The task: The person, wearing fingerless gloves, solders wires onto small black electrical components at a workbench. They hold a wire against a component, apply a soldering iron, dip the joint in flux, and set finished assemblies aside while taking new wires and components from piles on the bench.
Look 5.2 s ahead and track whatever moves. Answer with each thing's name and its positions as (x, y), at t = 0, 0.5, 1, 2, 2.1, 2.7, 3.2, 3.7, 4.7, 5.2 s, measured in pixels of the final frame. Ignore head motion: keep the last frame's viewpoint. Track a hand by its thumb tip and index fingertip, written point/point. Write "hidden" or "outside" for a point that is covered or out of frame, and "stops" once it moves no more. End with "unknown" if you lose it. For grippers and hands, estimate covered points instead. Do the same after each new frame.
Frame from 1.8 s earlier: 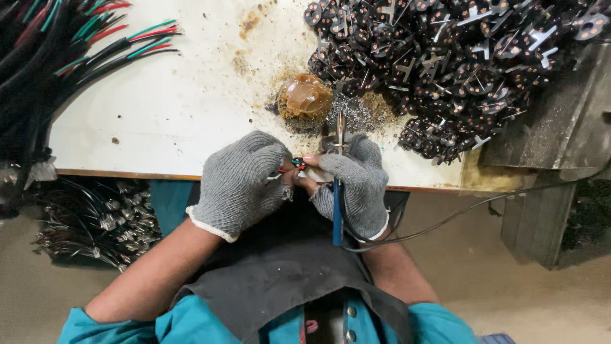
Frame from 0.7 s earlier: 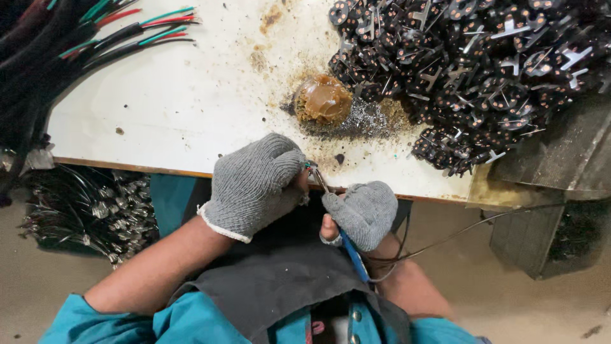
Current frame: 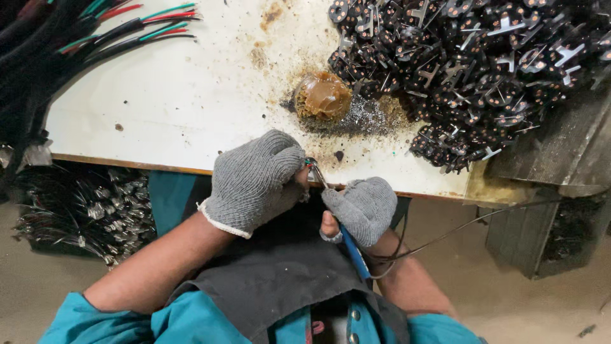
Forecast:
blue-handled soldering iron: (341, 223) (347, 220) (342, 219) (439, 178) (467, 169) (459, 173) (415, 194) (394, 197) (355, 196) (381, 191)
black cable with red and green wires: (302, 163) (300, 160) (306, 160) (305, 167) (309, 168) (312, 171) (312, 170) (311, 169) (311, 164) (307, 176)
small round black component: (310, 162) (309, 159) (313, 159) (312, 166) (316, 167) (319, 170) (318, 170) (317, 168) (318, 161) (339, 171)
small round black component: hidden hidden hidden hidden (428, 143) (421, 152) (369, 155) (353, 167) (339, 160) (338, 158)
left hand: (304, 177)/(296, 165) (303, 170)/(294, 161) (309, 169)/(300, 163) (307, 170)/(299, 168) (309, 171)/(302, 169) (311, 173)/(306, 170) (312, 172)/(304, 170) (309, 172)/(307, 168) (311, 170)/(303, 165) (314, 188)/(311, 163)
right hand: (326, 211)/(326, 195) (333, 208)/(328, 191) (327, 209)/(326, 196) (398, 139)/(436, 146) (423, 143)/(466, 145) (417, 156)/(461, 156) (361, 175)/(400, 176) (353, 166)/(377, 164) (335, 172)/(332, 175) (329, 182)/(349, 157)

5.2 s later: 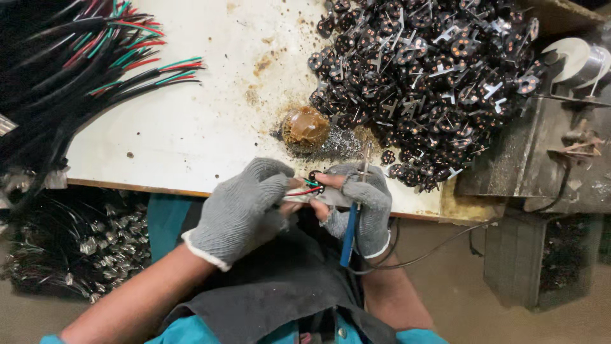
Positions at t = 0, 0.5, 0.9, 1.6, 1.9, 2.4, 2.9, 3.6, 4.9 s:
blue-handled soldering iron: (356, 204) (345, 196) (341, 195) (336, 199) (361, 222) (363, 230) (355, 226) (349, 221) (350, 193)
small round black component: (316, 177) (317, 176) (310, 176) (299, 179) stops
black cable with red and green wires: hidden hidden hidden (66, 121) (257, 225) (261, 234) (271, 218) (272, 234) (241, 133)
right hand: (309, 198)/(326, 175) (325, 185)/(329, 175) (318, 183)/(322, 181) (294, 191)/(319, 178) (310, 216)/(332, 193) (310, 231)/(318, 216) (299, 221)/(306, 216) (301, 225)/(316, 211) (319, 175)/(339, 172)

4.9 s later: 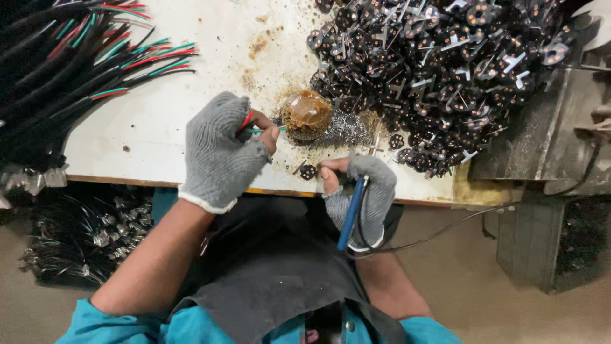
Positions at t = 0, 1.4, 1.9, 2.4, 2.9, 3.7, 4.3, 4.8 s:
blue-handled soldering iron: (360, 187) (350, 217) (347, 229) (342, 234) (348, 230) (341, 235) (359, 197) (350, 189)
black cable with red and green wires: (243, 129) (285, 179) (290, 181) stops
left hand: (275, 135)/(262, 135) (299, 180)/(287, 179) (296, 188)/(287, 178) (297, 193)/(291, 175) stops
right hand: (327, 169)/(348, 166) (326, 221)/(338, 190) (329, 219)/(326, 206) (330, 223)/(323, 209) (332, 220)/(329, 204) (326, 224)/(322, 209) (341, 192)/(353, 173) (315, 184)/(333, 170)

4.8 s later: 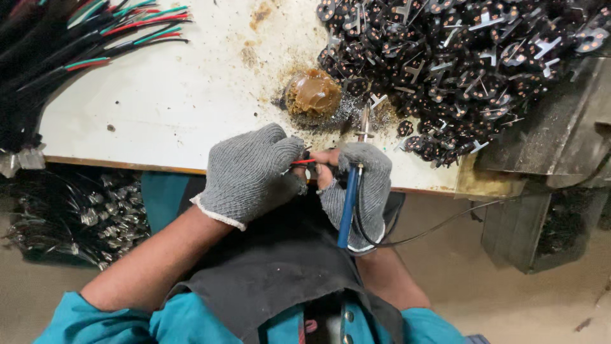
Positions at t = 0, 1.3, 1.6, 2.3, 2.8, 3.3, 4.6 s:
blue-handled soldering iron: (354, 176) (366, 189) (388, 177) (373, 166) (369, 173) (359, 179) (347, 204)
small round black component: (305, 158) (302, 139) (276, 89) (270, 59) (284, 99) (321, 170) (299, 158)
black cable with red and green wires: (293, 163) (288, 170) (258, 125) (256, 92) (257, 128) (287, 190) (288, 161)
left hand: (298, 175)/(293, 160) (302, 186)/(294, 175) (284, 142)/(270, 140) (282, 99)/(265, 99) (279, 136)/(266, 133) (300, 211)/(293, 202) (290, 167)/(286, 158)
right hand: (317, 169)/(337, 155) (312, 183)/(331, 177) (332, 159)/(363, 156) (330, 149)/(366, 148) (324, 156)/(345, 151) (314, 178)/(324, 162) (314, 210)/(327, 172)

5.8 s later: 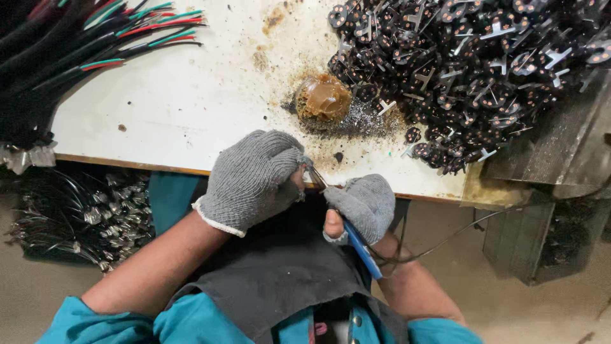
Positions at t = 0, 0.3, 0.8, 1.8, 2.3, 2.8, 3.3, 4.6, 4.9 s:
blue-handled soldering iron: (345, 222) (345, 223) (341, 224) (445, 159) (410, 198) (382, 176) (344, 187) (323, 196) (351, 182)
small round black component: (306, 165) (307, 167) (306, 164) (306, 163) (306, 163) (306, 162) hidden (274, 130) (296, 151)
black cable with red and green wires: (300, 167) (300, 169) (301, 167) (300, 164) (300, 164) (301, 165) hidden (260, 140) (278, 151)
small round black component: (412, 135) (412, 135) (412, 135) (415, 134) (343, 164) (335, 161) hidden hidden (327, 155)
left hand: (299, 173)/(299, 161) (300, 172)/(298, 161) (299, 172)/(297, 161) (299, 166)/(295, 158) (299, 167)/(296, 159) (298, 173)/(297, 161) (293, 177)/(292, 163) (271, 142)/(260, 142) (287, 157)/(273, 152)
right hand: (327, 208)/(325, 196) (329, 210)/(327, 199) (323, 212)/(323, 206) (411, 140)/(453, 136) (359, 174)/(398, 179) (338, 171)/(364, 158) (317, 170)/(322, 162) (327, 182)/(313, 171) (322, 165)/(325, 157)

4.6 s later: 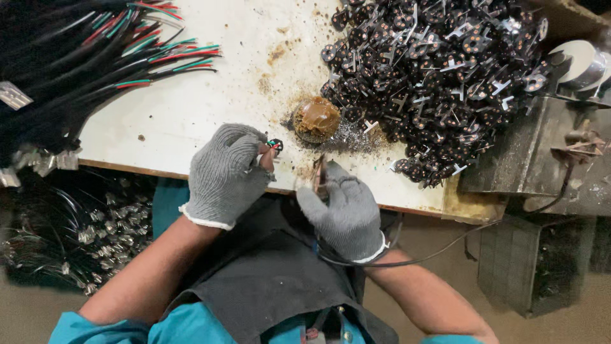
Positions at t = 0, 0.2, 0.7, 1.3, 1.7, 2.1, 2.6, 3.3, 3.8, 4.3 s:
blue-handled soldering iron: (318, 205) (342, 191) (358, 195) (343, 191) (344, 187) (341, 189) (339, 190) (339, 188) (339, 187) (351, 221)
small round black component: (275, 145) (294, 163) (320, 180) hidden hidden hidden hidden hidden hidden hidden
black cable with red and green wires: (263, 153) (278, 163) (281, 187) hidden hidden hidden hidden hidden hidden hidden
small round black component: hidden (321, 166) (320, 167) (319, 167) (307, 171) stops
black cable with red and green wires: (84, 105) (84, 105) (84, 105) (84, 105) (84, 105) (81, 101) (80, 110) outside outside (265, 212)
left hand: (272, 155)/(262, 155) (286, 169)/(274, 164) (287, 198)/(291, 166) (371, 114)/(433, 69) (169, 132)/(167, 126) (94, 121)/(79, 112) (71, 115)/(63, 128) outside/(2, 142) outside (272, 220)/(269, 211)
right hand: (321, 194)/(308, 182) (317, 177)/(320, 168) (309, 195)/(326, 169) (329, 174)/(335, 165) (311, 179)/(328, 172) (306, 180)/(320, 167) (305, 179)/(319, 166) (305, 179)/(318, 164) (303, 179)/(321, 168) (297, 227)/(321, 198)

